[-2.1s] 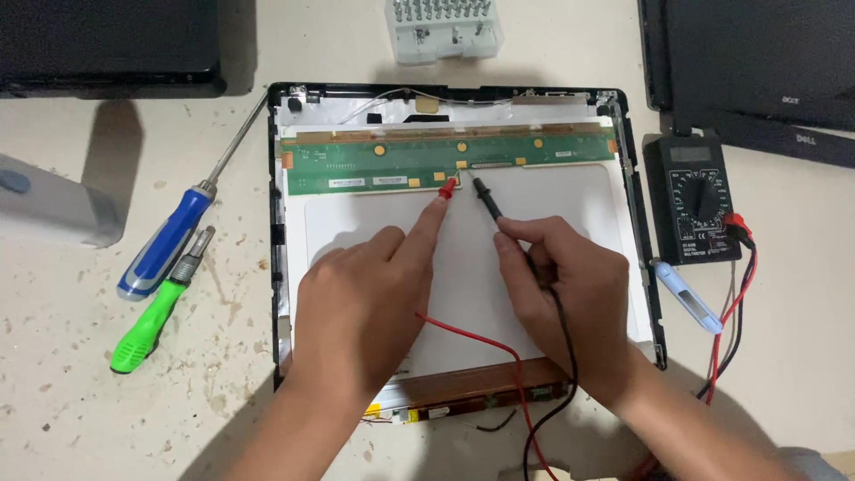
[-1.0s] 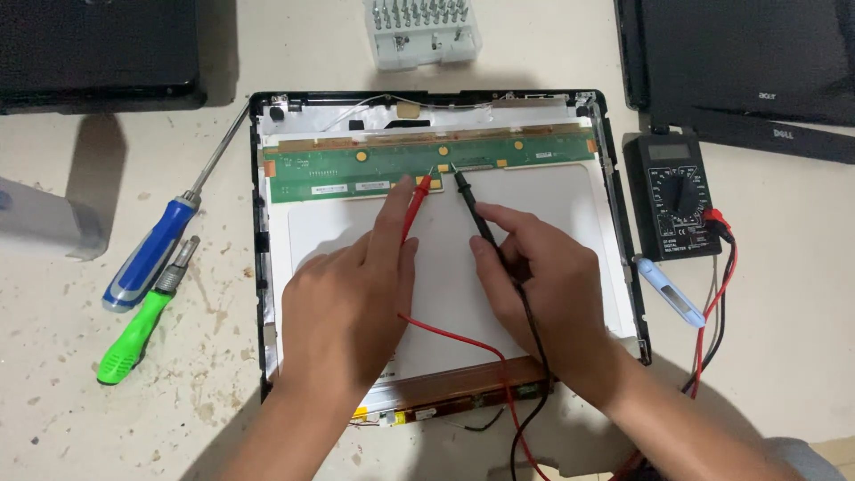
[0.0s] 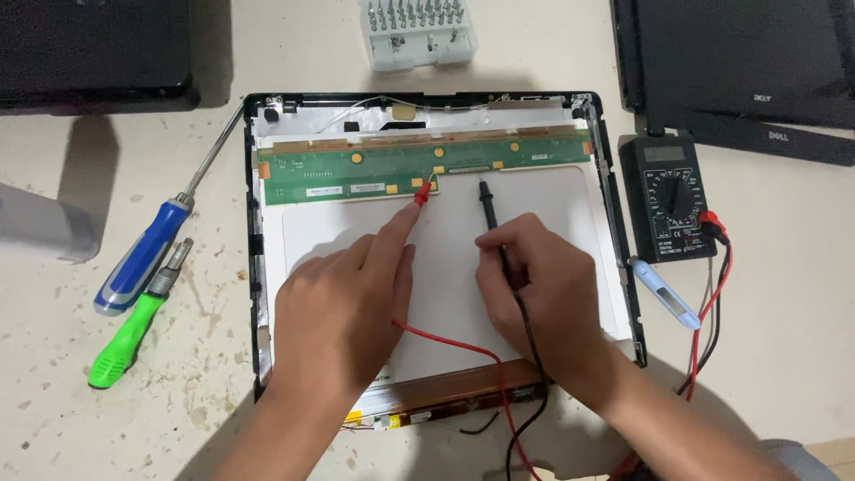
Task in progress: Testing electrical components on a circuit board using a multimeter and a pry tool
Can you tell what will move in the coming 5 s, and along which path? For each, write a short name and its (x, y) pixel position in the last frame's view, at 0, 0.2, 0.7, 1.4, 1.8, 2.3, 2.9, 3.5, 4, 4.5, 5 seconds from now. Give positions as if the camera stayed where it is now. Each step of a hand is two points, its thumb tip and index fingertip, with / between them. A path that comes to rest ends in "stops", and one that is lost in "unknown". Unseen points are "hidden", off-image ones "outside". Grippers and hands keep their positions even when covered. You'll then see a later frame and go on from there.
black multimeter probe: (492, 222) (490, 221) (504, 225) (534, 212) (542, 208) (544, 210) (546, 214) (544, 214) (533, 225) (545, 224) (545, 217)
right hand: (487, 252)/(485, 252) (489, 256)/(480, 251) (501, 258)/(492, 250) (544, 236)/(533, 216) (533, 219)/(538, 198) (538, 222)/(531, 168) (537, 217)/(530, 181) (536, 219)/(529, 185) (526, 228)/(515, 196) (544, 230)/(530, 199) (545, 225)/(531, 191)

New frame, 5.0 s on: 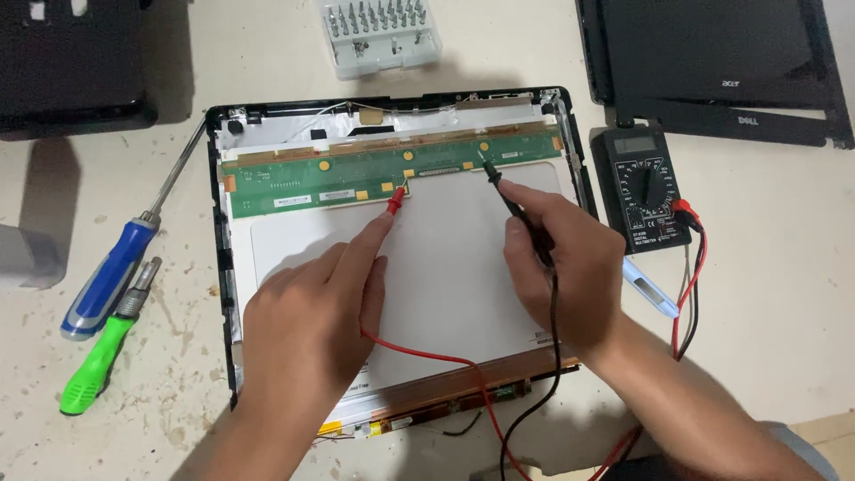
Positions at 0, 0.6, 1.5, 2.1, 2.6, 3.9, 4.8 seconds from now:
red multimeter probe: (395, 202) (395, 202) (396, 201) (396, 202) (395, 202) (397, 230) (319, 243)
black multimeter probe: (518, 214) (519, 214) (512, 218) (511, 213) (500, 213) (476, 205) (479, 207)
left hand: (361, 263)/(384, 222) (362, 262)/(384, 220) (359, 261)/(387, 217) (361, 264)/(387, 217) (361, 264)/(387, 220) (375, 289)/(401, 270) (315, 312)/(328, 244)
right hand: (518, 222)/(503, 188) (519, 224)/(510, 190) (508, 227)/(499, 208) (514, 224)/(504, 214) (504, 227)/(493, 217) (484, 221)/(492, 210) (488, 224)/(495, 219)

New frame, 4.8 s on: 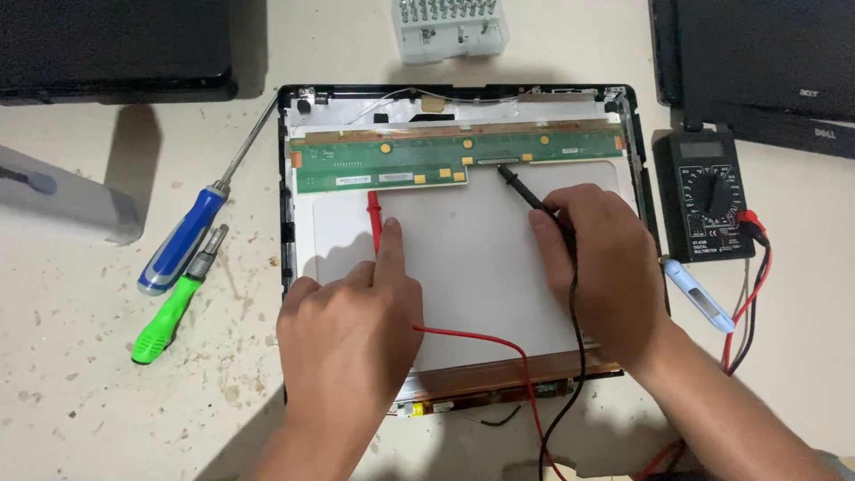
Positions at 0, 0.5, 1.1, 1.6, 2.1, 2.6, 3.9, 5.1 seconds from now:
red multimeter probe: (375, 223) (355, 229) (439, 239) (460, 228) stops
black multimeter probe: (534, 200) (533, 200) (567, 210) (549, 194) (601, 190) (689, 161) (605, 262) (625, 232)
left hand: (367, 289)/(384, 225) (354, 304)/(367, 233) (408, 310)/(448, 257) (420, 282)/(451, 247) (416, 281)/(449, 242) (412, 276)/(448, 242) (415, 275)/(445, 241) (407, 275)/(445, 243)
right hand: (543, 218)/(549, 214) (541, 221)/(549, 211) (569, 219)/(554, 192) (555, 241)/(545, 212) (601, 251)/(592, 228) (660, 155)/(650, 141) (592, 287)/(611, 299) (594, 262)/(586, 243)

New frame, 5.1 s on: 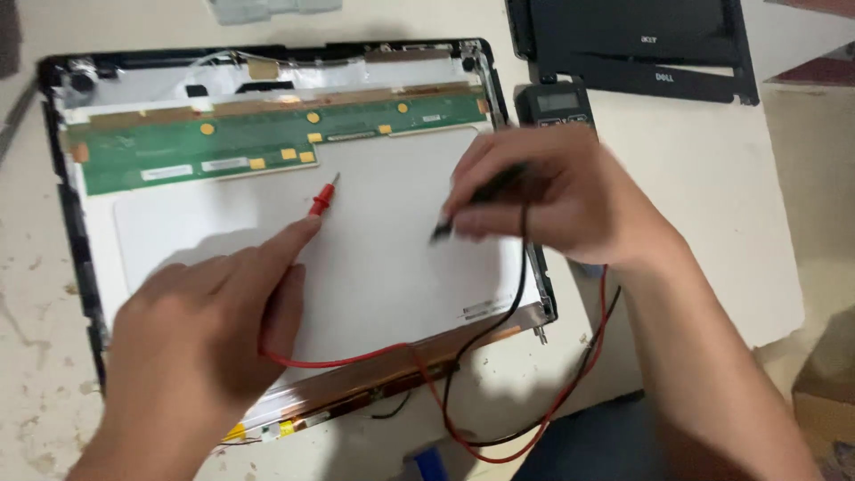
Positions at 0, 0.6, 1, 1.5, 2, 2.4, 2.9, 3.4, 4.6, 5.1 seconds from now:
red multimeter probe: (319, 204) (327, 195) (323, 189) (323, 172) (372, 150) (374, 151) (379, 151) (374, 151) stops
black multimeter probe: (484, 194) (477, 153) (445, 171) (447, 177) (447, 175) (446, 178) (446, 175) (442, 176) (439, 178) (447, 174)
left hand: (267, 274)/(306, 231) (293, 261)/(312, 215) (284, 262)/(312, 205) (291, 252)/(314, 182) (313, 227)/(360, 155) stops
right hand: (458, 230)/(448, 211) (456, 142)/(437, 125) (425, 169)/(406, 140) (428, 171)/(404, 143) (429, 174)/(406, 135) (428, 175)/(406, 146) (426, 172)/(410, 145) (424, 175)/(405, 146) (421, 177)/(402, 148) (426, 171)/(408, 146)

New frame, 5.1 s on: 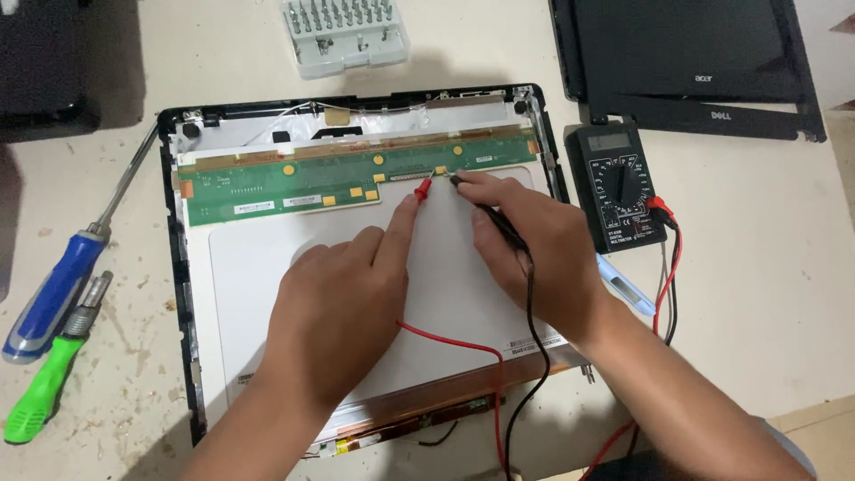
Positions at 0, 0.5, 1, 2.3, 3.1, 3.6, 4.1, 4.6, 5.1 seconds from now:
red multimeter probe: (422, 190) (423, 190) (428, 190) (427, 192) (433, 214) (787, 74) (788, 194) (841, 248) (841, 248)
black multimeter probe: (497, 218) (498, 218) (505, 205) (505, 207) (485, 255) (841, 129) (824, 218) (838, 287) (838, 287)
left hand: (369, 258)/(412, 198) (372, 257)/(412, 198) (367, 256)/(419, 197) (376, 255)/(418, 196) (417, 271)/(415, 257) (412, 316)/(435, 208) (315, 287)/(341, 231) (299, 287)/(324, 246) (300, 284)/(329, 253)
right hand: (477, 215)/(461, 191) (482, 217)/(464, 193) (486, 202)/(473, 176) (488, 201)/(476, 171) (441, 265)/(426, 214) (737, 106)/(712, 84) (840, 230)/(778, 195) (627, 318)/(627, 331) (603, 317)/(601, 317)

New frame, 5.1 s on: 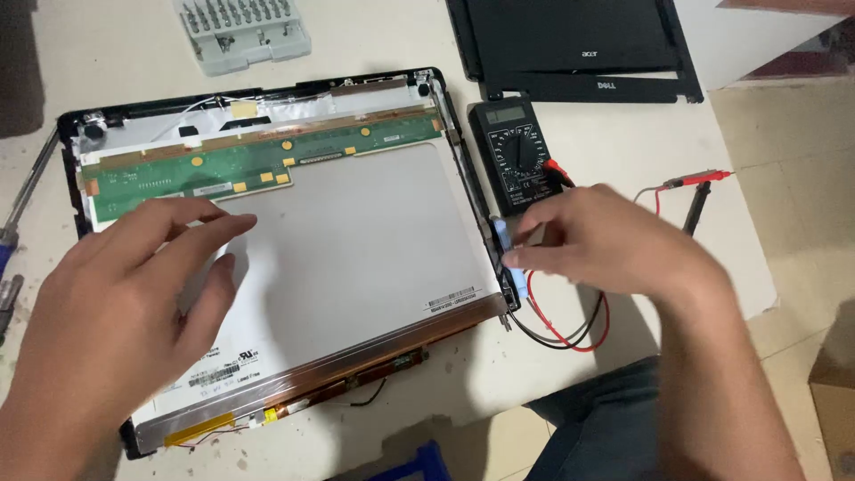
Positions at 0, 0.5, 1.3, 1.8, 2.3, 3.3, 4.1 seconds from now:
light blue pen-shaped brush tool: (512, 259) (511, 254) (344, 241) (330, 237) (304, 240) (408, 181) (405, 186)
left hand: (216, 257)/(242, 226) (232, 260)/(250, 224) (324, 275)/(348, 261) (291, 241)/(331, 229) (260, 226)/(302, 226) (344, 304)/(348, 269) (344, 300)/(348, 271)
right hand: (508, 261)/(511, 263) (517, 241)/(544, 256) (368, 236)/(366, 225) (368, 241)/(351, 231) (357, 244)/(338, 237) (408, 187)/(415, 174) (411, 197)/(412, 172)

